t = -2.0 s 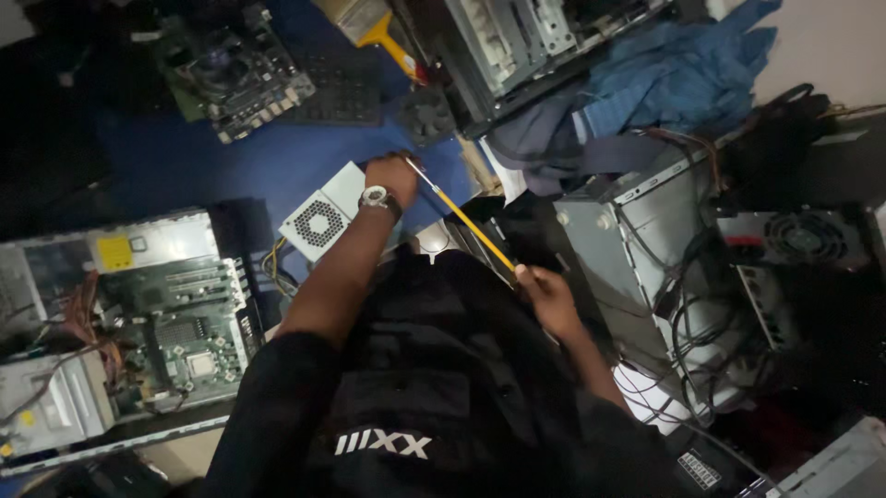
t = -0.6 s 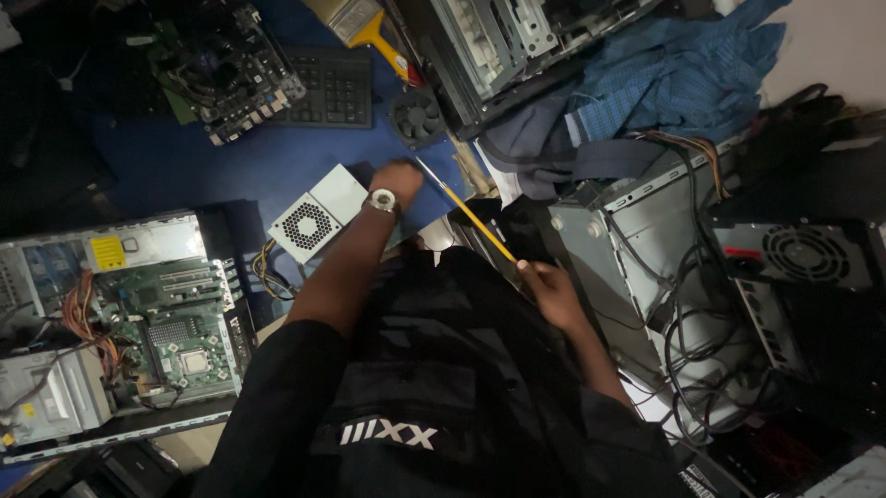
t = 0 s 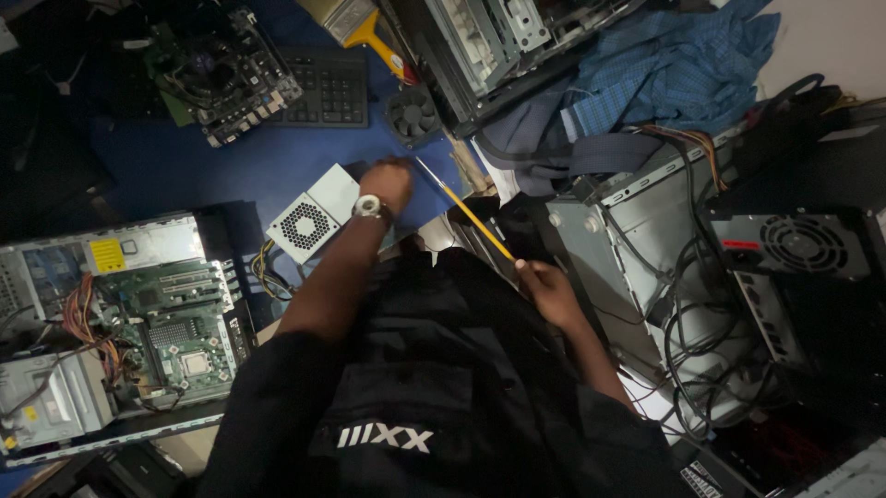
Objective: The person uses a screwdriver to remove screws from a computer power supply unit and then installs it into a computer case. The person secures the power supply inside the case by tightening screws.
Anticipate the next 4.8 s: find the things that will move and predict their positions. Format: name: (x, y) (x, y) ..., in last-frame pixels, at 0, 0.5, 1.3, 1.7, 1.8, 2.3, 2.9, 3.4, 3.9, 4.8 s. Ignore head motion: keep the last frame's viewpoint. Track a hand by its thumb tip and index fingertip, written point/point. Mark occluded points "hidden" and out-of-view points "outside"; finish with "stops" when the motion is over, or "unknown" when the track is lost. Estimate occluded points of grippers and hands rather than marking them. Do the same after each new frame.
long yellow screwdriver: (483, 228) (453, 230) (386, 247) (372, 254) (378, 265) (386, 288) (374, 284) (370, 283) (276, 292) (254, 243)
tiny metal screw: hidden (355, 169) (269, 197) (260, 206) (286, 210) hidden hidden hidden hidden hidden
left hand: (400, 179)/(400, 174) (349, 175)/(354, 163) (260, 200)/(269, 194) (259, 215)/(269, 207) (282, 215)/(291, 207) (356, 229)/(365, 222) (358, 228)/(366, 222) (359, 228)/(369, 223) (333, 236)/(341, 233) (285, 248)/(283, 218)
right hand: (521, 264)/(519, 284) (500, 261)/(512, 282) (439, 272)/(445, 289) (428, 289)/(429, 288) (432, 309)/(432, 285) (442, 331)/(443, 312) (432, 320)/(425, 299) (424, 316)/(418, 295) (310, 320)/(300, 300) (218, 263)/(218, 231)

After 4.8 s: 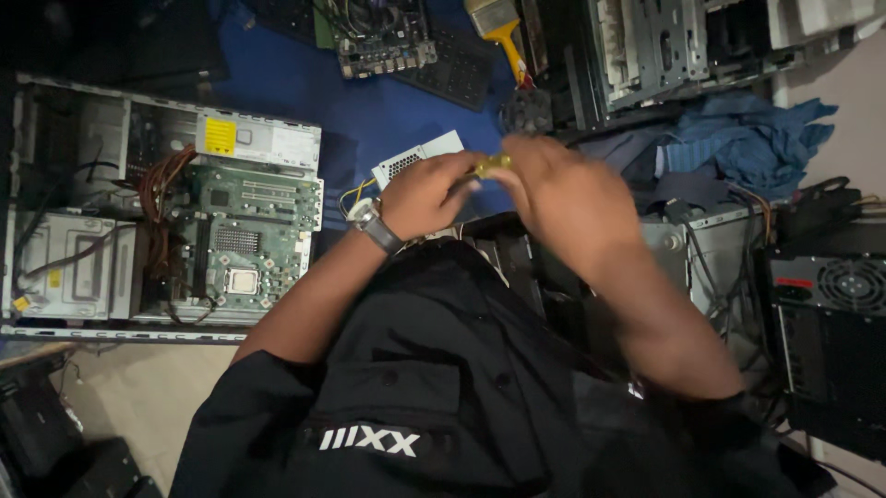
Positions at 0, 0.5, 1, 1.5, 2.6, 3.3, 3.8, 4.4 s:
left hand: (473, 187)/(484, 161) (489, 193)/(490, 170) (495, 174)/(491, 156) (493, 172)/(505, 141) (499, 187)/(497, 148) (490, 172)/(494, 139) (480, 182)/(500, 147) (483, 183)/(486, 166)
right hand: (496, 165)/(511, 139) (479, 157)/(525, 161) (485, 153)/(534, 157) (489, 160)/(526, 154) (483, 152)/(530, 150) (504, 161)/(502, 135) (485, 183)/(492, 163) (494, 180)/(502, 165)

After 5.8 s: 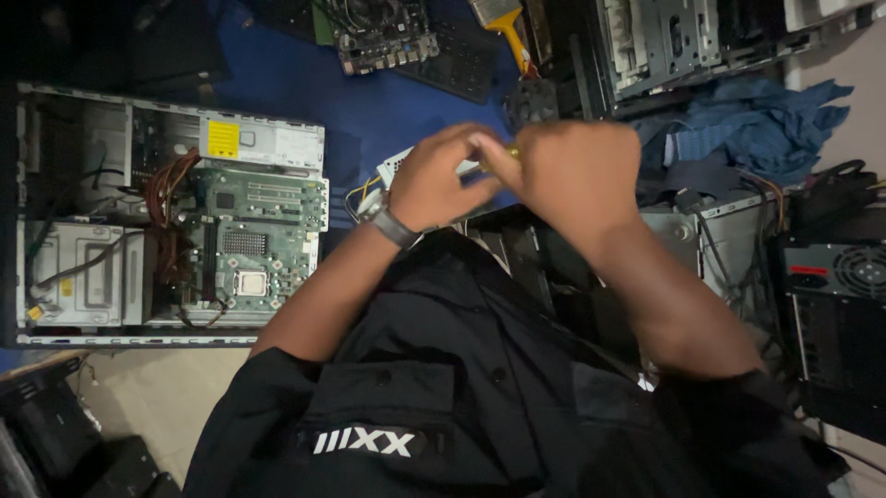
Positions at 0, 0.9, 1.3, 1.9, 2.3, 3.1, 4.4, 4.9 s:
long yellow screwdriver: (498, 156) (493, 159) (487, 148) (477, 170) (506, 182) (540, 277) (505, 227) (478, 217)
tiny metal screw: hidden hidden hidden hidden hidden hidden (432, 142) (386, 151)
left hand: (492, 180)/(495, 151) (493, 167)/(511, 155) (482, 157)/(487, 131) (486, 181)/(497, 137) (485, 190)/(484, 181) (481, 179)/(486, 167) (427, 143)/(432, 141) (380, 151)/(386, 149)
right hand: (490, 156)/(542, 167) (496, 147)/(526, 148) (493, 161)/(508, 133) (486, 175)/(502, 154) (506, 182)/(552, 182) (559, 326)/(554, 322) (536, 267)/(551, 282) (517, 255)/(532, 268)

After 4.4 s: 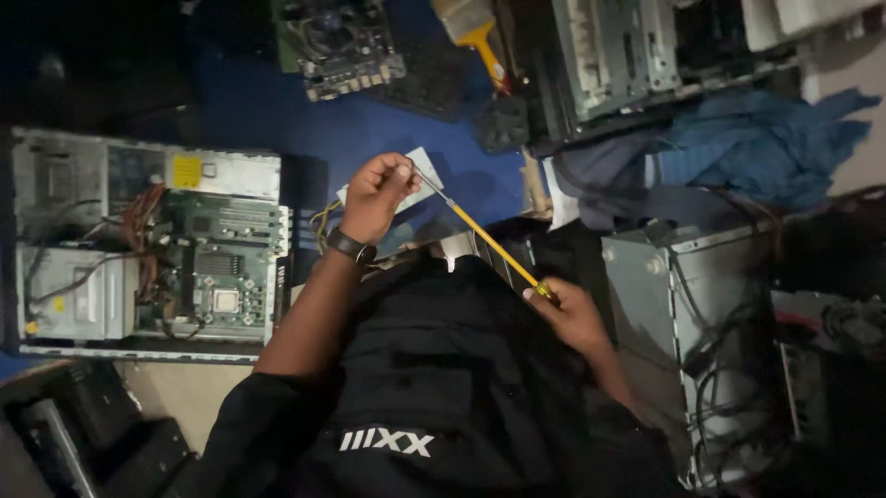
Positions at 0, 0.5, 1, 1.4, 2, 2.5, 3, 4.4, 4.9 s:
long yellow screwdriver: (496, 249) (465, 240) (453, 240) (450, 248) (453, 223) (363, 185) (441, 166) (468, 186) (467, 187)
tiny metal screw: (411, 167) (363, 180) (342, 206) (343, 226) (380, 232) (377, 210) (374, 189) (374, 199) (374, 201)
left hand: (406, 169)/(412, 166) (356, 181)/(363, 178) (335, 209)/(342, 204) (336, 226)/(344, 223) (378, 234)/(387, 227) (376, 192)/(380, 184) (360, 193)/(364, 180) (368, 205)/(372, 198) (370, 206)/(372, 197)
right hand: (527, 293)/(544, 309) (505, 281)/(522, 294) (504, 278)/(521, 286) (500, 277)/(518, 277) (520, 222)/(521, 188) (387, 181)/(375, 137) (505, 145)/(513, 113) (549, 176)/(572, 157) (547, 176)/(570, 156)

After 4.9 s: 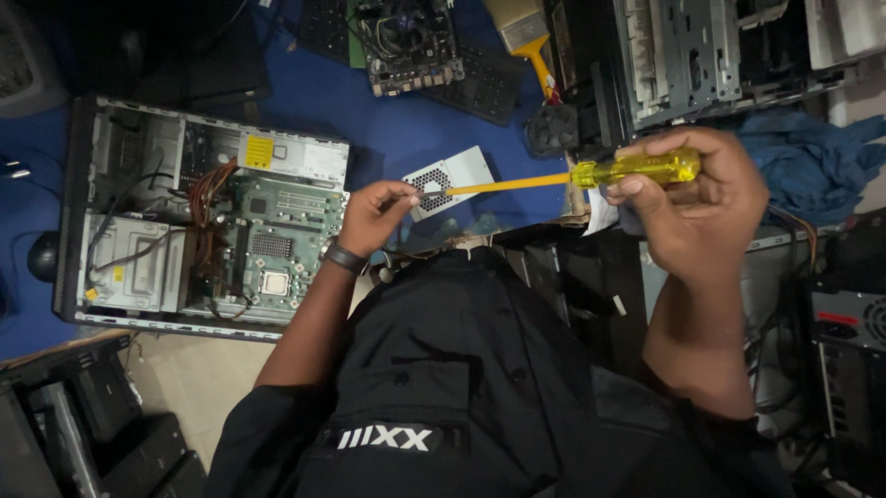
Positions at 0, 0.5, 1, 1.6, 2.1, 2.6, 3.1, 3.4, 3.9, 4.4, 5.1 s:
long yellow screwdriver: (545, 180) (540, 182) (462, 167) (426, 150) (424, 149) (431, 162) (424, 161) (426, 165) (433, 168) (415, 155) (432, 148)
left hand: (413, 201)/(416, 192) (415, 203)/(416, 194) (413, 191)/(418, 183) (399, 180)/(406, 177) (401, 181)/(406, 178) (421, 191)/(418, 167) (434, 177)/(420, 148) (426, 177)/(424, 157) (428, 181)/(427, 162) (418, 159)/(418, 132) (447, 161)/(444, 142)
right hand: (630, 173)/(652, 156) (616, 171)/(639, 151) (475, 174)/(489, 135) (417, 162)/(425, 121) (414, 163)/(422, 126) (401, 171)/(456, 158) (430, 171)/(459, 150) (421, 175)/(438, 141) (418, 178)/(438, 144) (409, 158)/(438, 133) (419, 148)/(456, 131)

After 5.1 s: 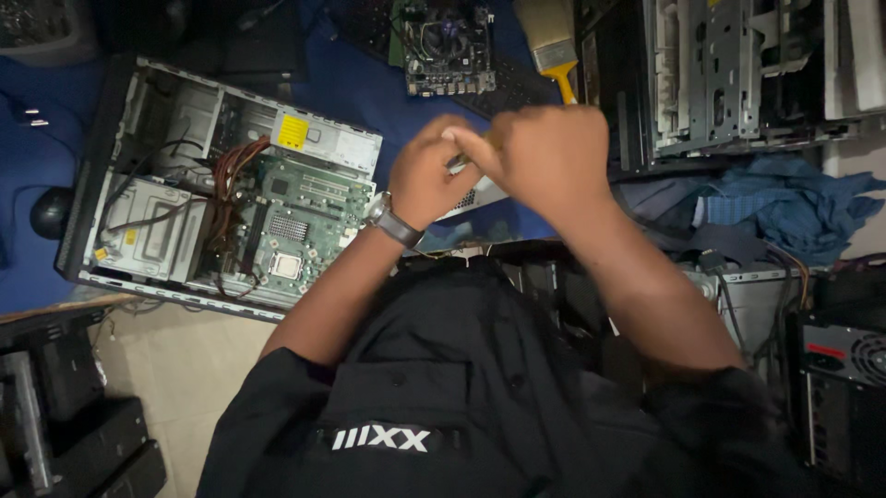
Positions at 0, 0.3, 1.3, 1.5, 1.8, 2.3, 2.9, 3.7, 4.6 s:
long yellow screwdriver: (471, 149) (471, 147) (468, 148) (457, 142) (465, 159) (451, 154) (435, 149) (388, 178) (322, 240)
left hand: (480, 165)/(481, 146) (485, 169)/(485, 135) (475, 163)/(479, 135) (475, 167)/(476, 119) (486, 160)/(479, 142) (466, 160)/(476, 137) (445, 161)/(448, 141) (394, 180)/(377, 147) (336, 239)/(314, 216)
right hand: (463, 146)/(498, 136) (469, 151)/(500, 134) (451, 142)/(492, 143) (475, 170)/(469, 143) (465, 121)/(499, 135) (461, 146)/(494, 142) (473, 157)/(476, 144) (628, 435)/(613, 440) (462, 202)/(447, 158)

